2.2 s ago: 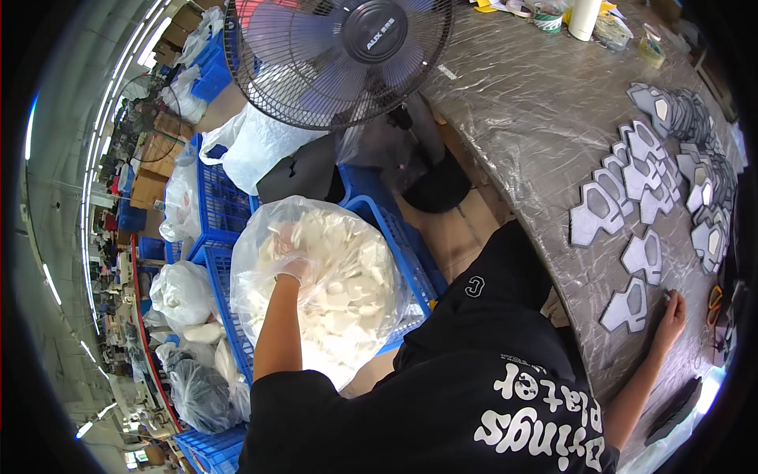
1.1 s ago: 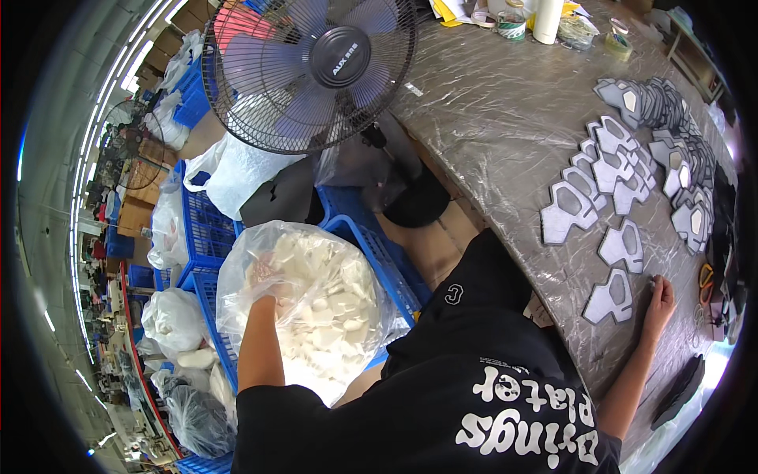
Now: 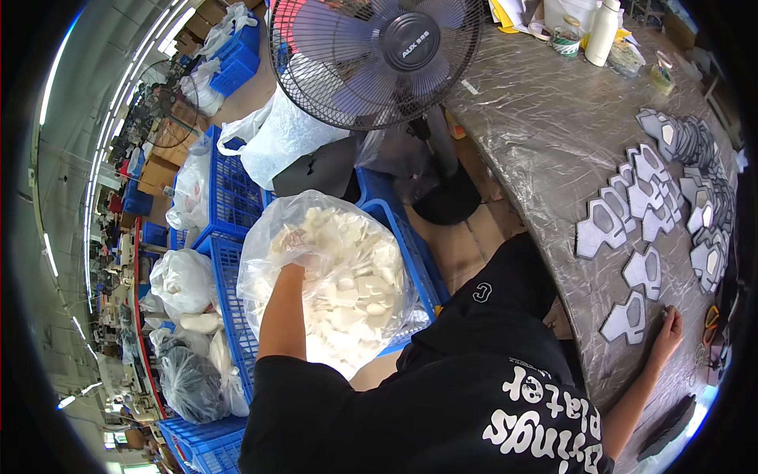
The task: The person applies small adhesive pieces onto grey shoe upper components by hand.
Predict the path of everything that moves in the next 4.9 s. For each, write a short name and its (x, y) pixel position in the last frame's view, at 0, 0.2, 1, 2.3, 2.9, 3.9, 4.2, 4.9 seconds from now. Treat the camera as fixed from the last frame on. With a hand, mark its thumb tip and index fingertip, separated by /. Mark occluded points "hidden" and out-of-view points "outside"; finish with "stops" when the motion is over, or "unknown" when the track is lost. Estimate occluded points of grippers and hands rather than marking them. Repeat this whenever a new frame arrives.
bunch of white foam pads: hidden hidden (290, 313) (611, 288) (604, 299) (604, 310) stops
white pentagonal foam pad: hidden hidden hidden (630, 348) (618, 336) (624, 316) (627, 315) (633, 311)
left hand: (307, 241)/(300, 233) (295, 244)/(294, 237) (302, 310)/(297, 296) (611, 305)/(622, 295) (599, 320)/(617, 308) (594, 330)/(617, 320) stops
right hand: (671, 308)/(668, 305) (672, 309)/(669, 305) (671, 304)/(668, 300) (634, 363)/(635, 352) (622, 348)/(615, 348) (622, 333)/(612, 339) (622, 331)/(612, 337) (618, 333)/(620, 340)

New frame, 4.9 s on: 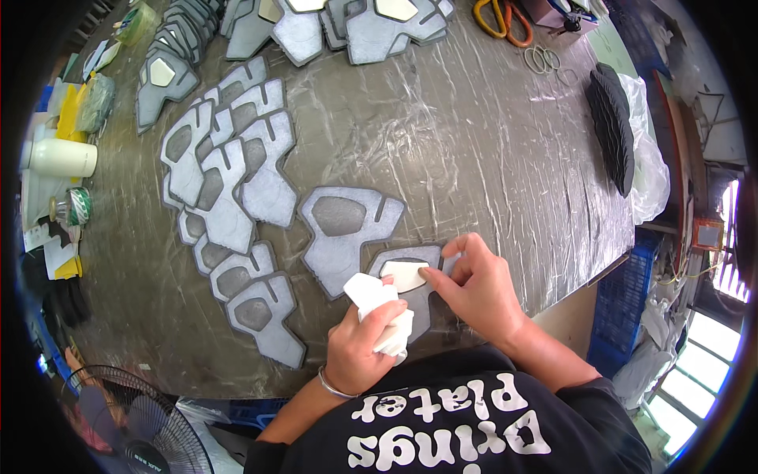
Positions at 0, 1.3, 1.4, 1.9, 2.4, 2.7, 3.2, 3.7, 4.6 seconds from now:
bunch of white foam pads: (380, 313) (379, 324) (387, 329) (372, 335) (394, 302) (397, 304) (400, 308) (396, 304) (310, 377)
grey shoe upper piece: (343, 233) (389, 233) (417, 245) (415, 261) stops
white pentagonal foam pad: (404, 275) (398, 31) (398, 31) (398, 31) (398, 31) (398, 31) (398, 31) (398, 31) hidden
white pentagonal foam pad: hidden hidden hidden (436, 224) (420, 244) (415, 243) (413, 246) (411, 247) (413, 39)
left hand: (399, 330)/(402, 304) (402, 332)/(400, 318) (407, 339)/(406, 328) (393, 331)/(388, 313) (406, 311)/(405, 287) (407, 319)/(407, 290) (408, 323)/(413, 293) (400, 318)/(408, 289) (332, 365)/(311, 357)
right hand: (431, 273)/(444, 260) (419, 210)/(409, 192) (440, 215)/(431, 194) (454, 232)/(443, 228) (442, 240)/(437, 249) (435, 241)/(437, 255) (433, 244)/(440, 258) (430, 250)/(449, 258) (350, 275)/(330, 241)

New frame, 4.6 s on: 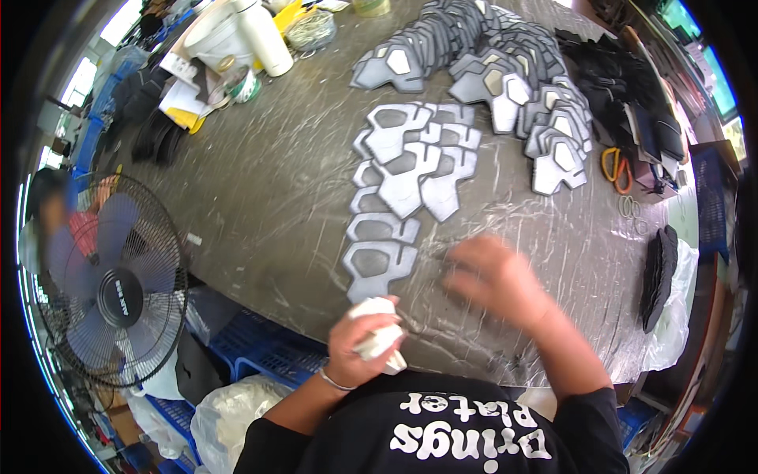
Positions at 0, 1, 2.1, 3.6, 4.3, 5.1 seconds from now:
bunch of white foam pads: (378, 334) (395, 322) (431, 332) (451, 326) (460, 334) (457, 326)
grey shoe upper piece: (377, 269) (501, 334) (493, 303) stops
grey shoe upper piece: (380, 230) (491, 300) (497, 283) stops
grey shoe upper piece: (372, 203) (482, 275) (511, 239) stops
white pentagonal foam pad: hidden hidden (479, 318) (487, 302) (485, 300) (482, 299)
left hand: (400, 336)/(396, 317) (411, 319)/(409, 302) (449, 329)/(457, 308) (450, 333)/(469, 312) (450, 338)/(472, 317) (454, 329)/(466, 315)
right hand: (463, 276)/(465, 246) (519, 377)/(523, 382) (499, 324)/(492, 317) (503, 308)/(500, 314) (497, 307)/(499, 314) (501, 301)/(526, 285)

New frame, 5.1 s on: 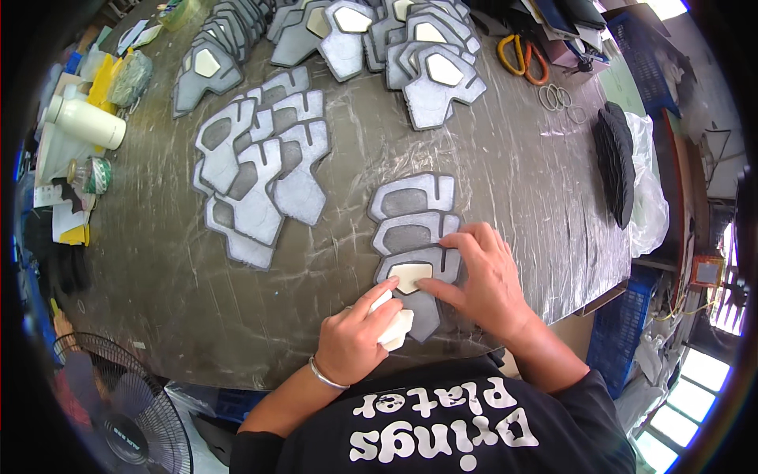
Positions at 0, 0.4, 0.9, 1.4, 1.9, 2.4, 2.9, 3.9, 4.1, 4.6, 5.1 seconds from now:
bunch of white foam pads: (393, 321) (359, 314) (360, 301) (380, 331) (366, 329) (385, 345) (380, 316) (383, 319) (383, 317) (380, 311) (353, 295)
grey shoe upper piece: (416, 292) (416, 306) (455, 141) (445, 93) stops
grey shoe upper piece: (415, 236) (415, 236) (415, 236) (415, 236) (415, 236) (415, 236) (415, 236) (415, 236) (415, 236) (415, 236) (400, 302)
white pentagonal foam pad: (410, 277) (405, 283) (457, 125) (448, 76) stops
white pentagonal foam pad: hidden hidden hidden hidden (390, 287) (405, 309) (405, 259) (399, 261) (399, 261) (398, 261) (389, 286)
left hand: (393, 324)/(397, 306) (377, 312)/(380, 291) (376, 302)/(380, 284) (397, 337)/(409, 316) (382, 310)/(377, 288) (385, 330)/(392, 310) (375, 315)/(384, 284) (374, 315)/(381, 291) (376, 313)/(382, 290) (375, 312)/(381, 290) (359, 287)/(360, 266)
right hand: (431, 274)/(453, 245) (427, 283)/(435, 269) (486, 133)/(492, 114) (403, 306)/(387, 293) (417, 296)/(416, 289) (426, 297)/(421, 304) (427, 257)/(428, 265) (420, 259)/(429, 269) (419, 260)/(432, 269) (417, 257)/(432, 220) (406, 286)/(417, 264)

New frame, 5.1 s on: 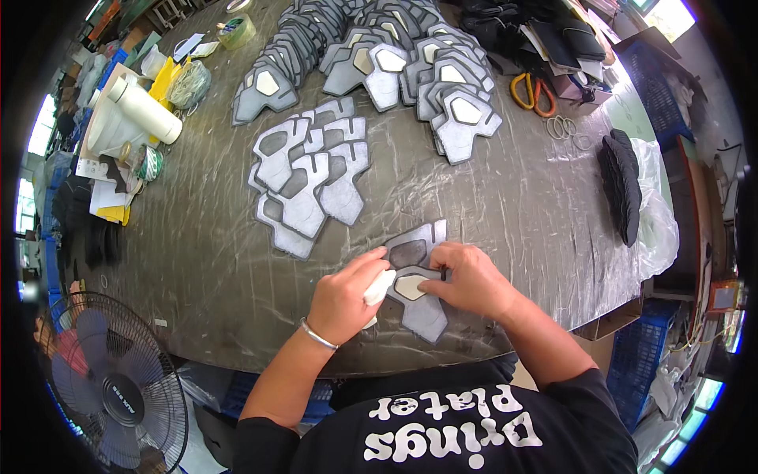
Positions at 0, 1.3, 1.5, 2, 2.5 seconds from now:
bunch of white foam pads: (378, 292) (380, 315) (368, 317) (385, 323) (384, 343)
grey shoe upper piece: (419, 300) (456, 125) stops
white pentagonal foam pad: (411, 286) (460, 113) stops
white pentagonal foam pad: hidden (403, 272) (406, 276) (418, 293) (421, 307)
left hand: (384, 285)/(387, 266) (392, 291)/(405, 285) (383, 294)/(398, 284) (403, 306)/(409, 287) (402, 335)/(412, 316)
right hand: (426, 288)/(437, 270) (423, 272)/(413, 269) (427, 281)/(415, 268) (428, 304)/(415, 264) (431, 294)/(427, 322)

